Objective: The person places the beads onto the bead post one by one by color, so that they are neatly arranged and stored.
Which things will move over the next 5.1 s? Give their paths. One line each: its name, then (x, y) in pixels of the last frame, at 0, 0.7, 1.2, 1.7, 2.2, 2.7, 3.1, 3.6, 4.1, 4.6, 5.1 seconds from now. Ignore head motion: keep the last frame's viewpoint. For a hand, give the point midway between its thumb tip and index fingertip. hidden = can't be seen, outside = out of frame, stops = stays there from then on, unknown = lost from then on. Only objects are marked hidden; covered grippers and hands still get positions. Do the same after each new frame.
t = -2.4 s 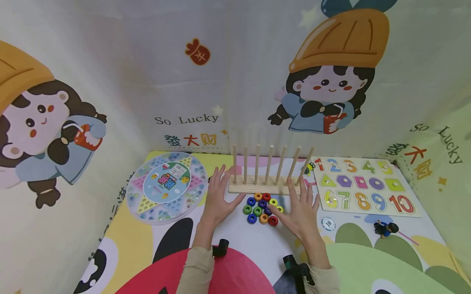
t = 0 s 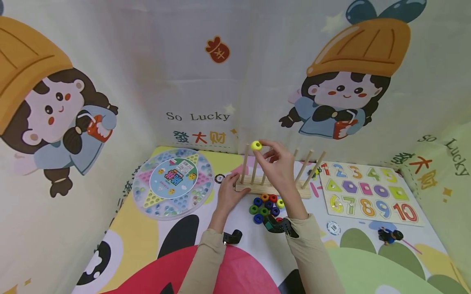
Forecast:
yellow ring bead: (256, 146) (244, 167) (242, 182) stops
yellow ring bead: (280, 203) (280, 203) (280, 203) (280, 203) (282, 194) (262, 159) (252, 140) (248, 143) (242, 178) stops
right hand: (257, 148) (248, 145) (276, 178) (283, 205) (283, 196) (263, 162) (252, 141) (248, 143) (262, 157) (282, 193) (275, 201)

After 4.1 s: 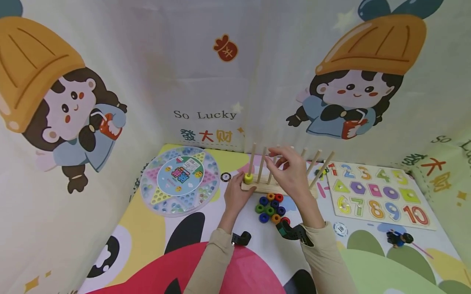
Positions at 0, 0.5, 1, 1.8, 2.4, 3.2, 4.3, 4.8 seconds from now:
red ring bead: (279, 198) (279, 198) (279, 197) (281, 198) (281, 198) (275, 162) (266, 144) (258, 182)
right hand: (268, 156) (288, 192) (282, 200) (283, 204) (284, 203) (277, 164) (267, 145) (277, 163)

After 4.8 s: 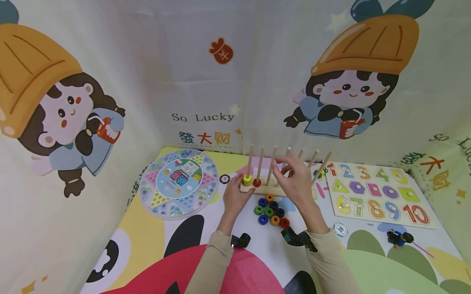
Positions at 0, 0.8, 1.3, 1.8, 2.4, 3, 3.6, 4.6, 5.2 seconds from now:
red ring bead: (284, 223) (284, 223) (285, 223) (291, 211) (276, 180) (268, 161) (263, 145) (258, 179) (258, 179)
right hand: (275, 164) (287, 228) (286, 228) (293, 216) (277, 184) (269, 164) (264, 147) (274, 157) (284, 207)

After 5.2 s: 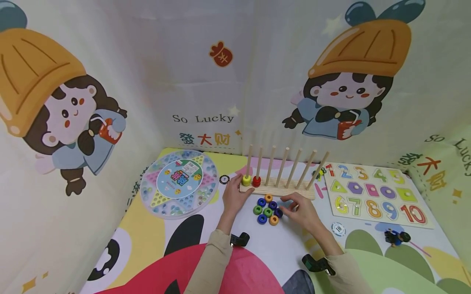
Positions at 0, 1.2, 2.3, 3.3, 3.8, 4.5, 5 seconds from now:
dark purple ring bead: (278, 212) (282, 202) (274, 144) (266, 184) stops
right hand: (282, 207) (284, 205) (275, 145) (281, 183) (277, 203) (273, 207) (275, 198)

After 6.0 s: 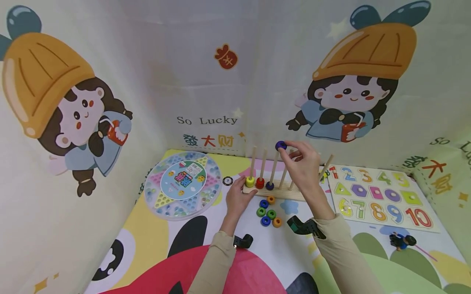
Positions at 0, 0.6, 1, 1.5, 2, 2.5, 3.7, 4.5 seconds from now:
dark purple ring bead: (281, 146) (271, 182) stops
orange ring bead: (277, 222) (277, 222) (277, 222) (277, 222) (281, 214) (294, 182) (280, 188) (280, 188)
right hand: (283, 147) (285, 155) (287, 197) (277, 225) (281, 217) (294, 184) (289, 165) (275, 202)

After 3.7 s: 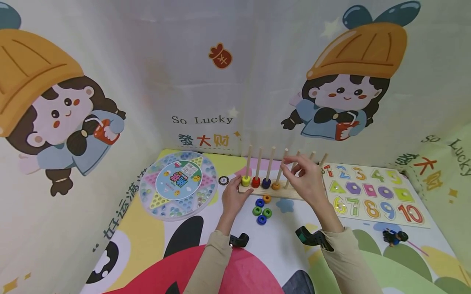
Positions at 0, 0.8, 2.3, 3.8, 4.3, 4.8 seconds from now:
orange ring bead: (267, 199) (267, 199) (274, 197) (277, 183) stops
right hand: (284, 164) (271, 200) (275, 201) (288, 160) (274, 202) (269, 217)

